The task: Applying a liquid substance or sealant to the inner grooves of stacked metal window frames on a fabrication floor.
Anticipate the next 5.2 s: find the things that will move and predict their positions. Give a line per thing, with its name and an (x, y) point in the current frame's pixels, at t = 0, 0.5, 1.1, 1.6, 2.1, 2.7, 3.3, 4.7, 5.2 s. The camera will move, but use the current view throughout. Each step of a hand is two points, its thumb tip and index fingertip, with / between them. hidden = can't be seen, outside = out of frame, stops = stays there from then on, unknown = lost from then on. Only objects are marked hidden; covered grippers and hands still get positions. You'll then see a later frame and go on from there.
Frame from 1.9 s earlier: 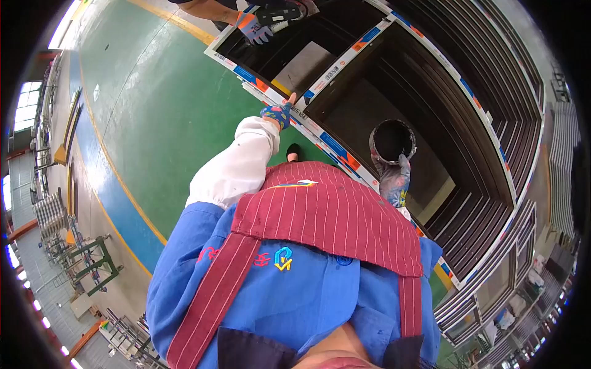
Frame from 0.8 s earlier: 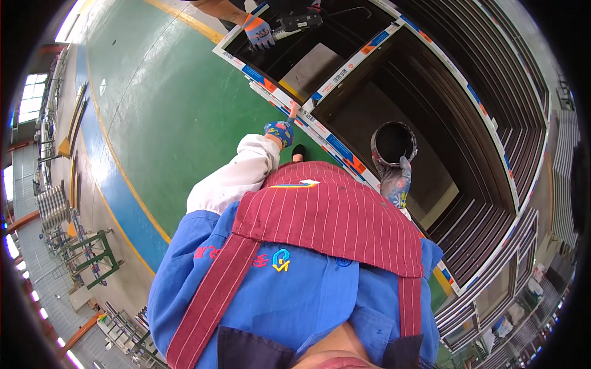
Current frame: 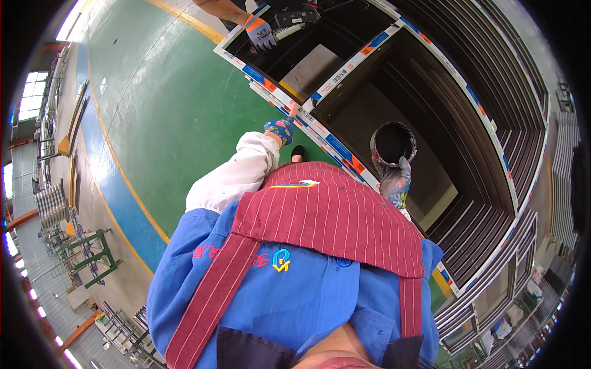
round metal cup with dark interior: (393, 145) (395, 147) (394, 147) (393, 147) (395, 148) (373, 99) (330, 44) (365, 16) (364, 13)
left hand: (286, 131)/(286, 133) (286, 131)/(286, 133) (288, 129)/(287, 131) (286, 130)/(286, 132) (291, 129)/(291, 130) (344, 120)/(376, 97) (311, 49)/(321, 42) (325, 1)/outside outside
right hand: (403, 159)/(400, 147) (405, 162)/(401, 149) (404, 162)/(400, 150) (404, 162)/(399, 149) (406, 163)/(402, 150) (388, 108)/(385, 101) (338, 47)/(345, 47) (376, 21)/(373, 24) (370, 20)/(372, 22)

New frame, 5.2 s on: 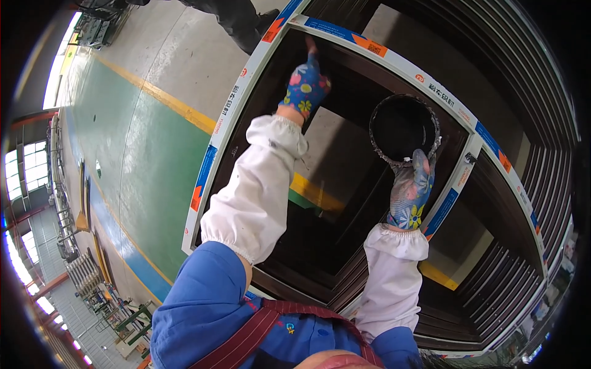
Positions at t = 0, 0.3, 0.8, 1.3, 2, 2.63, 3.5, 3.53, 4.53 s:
left hand: (324, 75)/(305, 43) (316, 62)/(301, 48) (319, 69)/(301, 38) (322, 69)/(313, 59) (371, 155)/(384, 140) (326, 77)/(316, 60) (329, 78)/(322, 76) (329, 79)/(322, 77) (353, 101)/(347, 81)
right hand: (424, 168)/(420, 146) (428, 161)/(421, 143) (424, 160)/(418, 139) (424, 161)/(416, 141) (406, 157)/(425, 143) (427, 158)/(424, 145) stops

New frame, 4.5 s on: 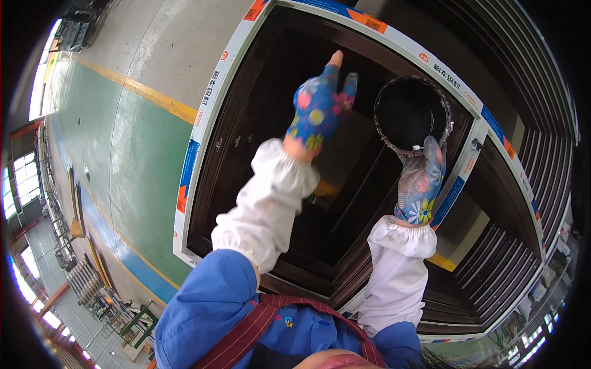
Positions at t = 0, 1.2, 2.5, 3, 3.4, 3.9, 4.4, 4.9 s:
round metal cup with dark interior: (413, 116) (495, 239) (485, 258) (484, 264) (478, 278) (461, 261) (461, 248) (463, 261)
left hand: (351, 84)/(344, 62) (426, 131)/(463, 120) (433, 136)/(457, 116) (429, 144)/(454, 126) (423, 139)/(447, 119) (429, 315)/(431, 292) (393, 150)/(425, 133) (429, 138)/(457, 126)
right hand: (432, 146)/(427, 131) (497, 273)/(504, 246) (484, 289)/(490, 266) (482, 294)/(489, 273) (473, 309)/(482, 288) (441, 294)/(457, 279) (453, 285)/(466, 263) (456, 284)/(460, 261)

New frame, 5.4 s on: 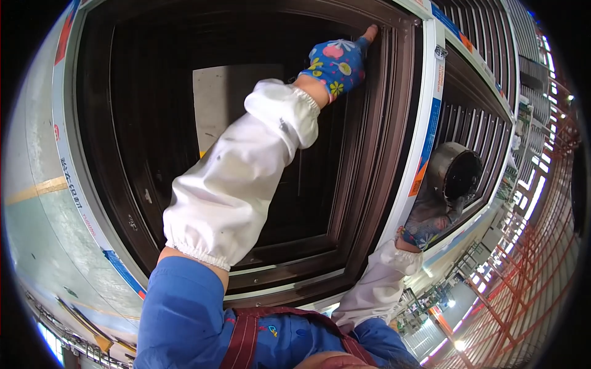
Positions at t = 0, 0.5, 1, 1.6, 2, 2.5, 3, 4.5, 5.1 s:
round metal cup with dark interior: (454, 172) (451, 168) (451, 168) (462, 209) (390, 277) (370, 300) (348, 336) (325, 338) (329, 337)
left hand: (356, 66)/(372, 33) (360, 67)/(374, 35) (354, 58)/(371, 27) (333, 128)/(360, 90) (366, 340)/(371, 319) (327, 368)/(347, 360) (306, 276)/(341, 287) (317, 263)/(350, 267) (310, 271)/(338, 276)
right hand: (459, 200)/(453, 176) (454, 201)/(453, 182) (456, 200)/(453, 180) (464, 238)/(467, 214) (391, 302)/(395, 280) (380, 319)/(380, 298) (348, 353)/(355, 337) (324, 355)/(330, 343) (328, 353)/(333, 341)

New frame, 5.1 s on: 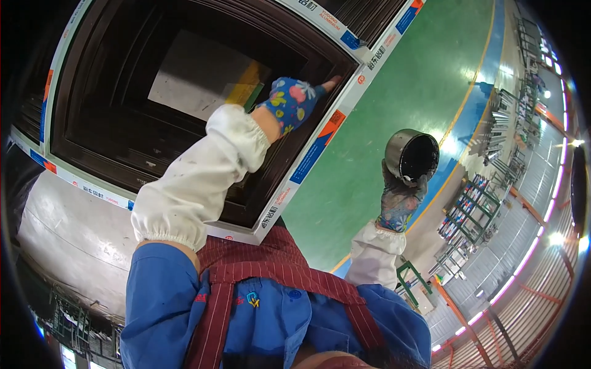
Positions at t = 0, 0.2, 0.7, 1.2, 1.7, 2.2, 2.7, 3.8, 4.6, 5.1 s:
round metal cup with dark interior: (413, 156) (406, 157) (376, 149) (392, 147) (400, 146) (400, 145) (405, 149) (362, 187) (312, 262) (285, 291)
left hand: (305, 96)/(336, 77) (296, 128)/(328, 105) (341, 195)/(346, 184) (303, 80)/(332, 72) (314, 70)/(332, 63) (305, 76)/(328, 58) (308, 76)/(328, 57) (307, 206)/(320, 190) (222, 182)/(247, 208) (234, 187)/(241, 199)
right hand: (424, 177)/(424, 160) (419, 179)/(417, 162) (380, 182)/(390, 170) (405, 175)/(404, 150) (414, 169)/(414, 149) (415, 168)/(414, 147) (418, 172)/(420, 152) (360, 217)/(360, 196) (314, 284)/(320, 266) (280, 312)/(290, 299)

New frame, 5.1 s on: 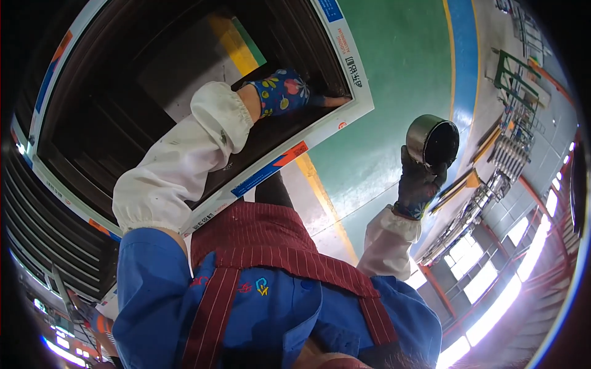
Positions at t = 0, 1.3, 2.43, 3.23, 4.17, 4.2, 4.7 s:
round metal cup with dark interior: (432, 141) hidden (412, 136) (414, 130) (423, 132) (422, 132) (424, 138)
left hand: (302, 91)/(320, 94) (310, 89)/(334, 89) (381, 177)/(397, 149) (274, 92)/(278, 88) (287, 83)/(310, 77) (286, 83)/(310, 77) (296, 91)/(318, 79)

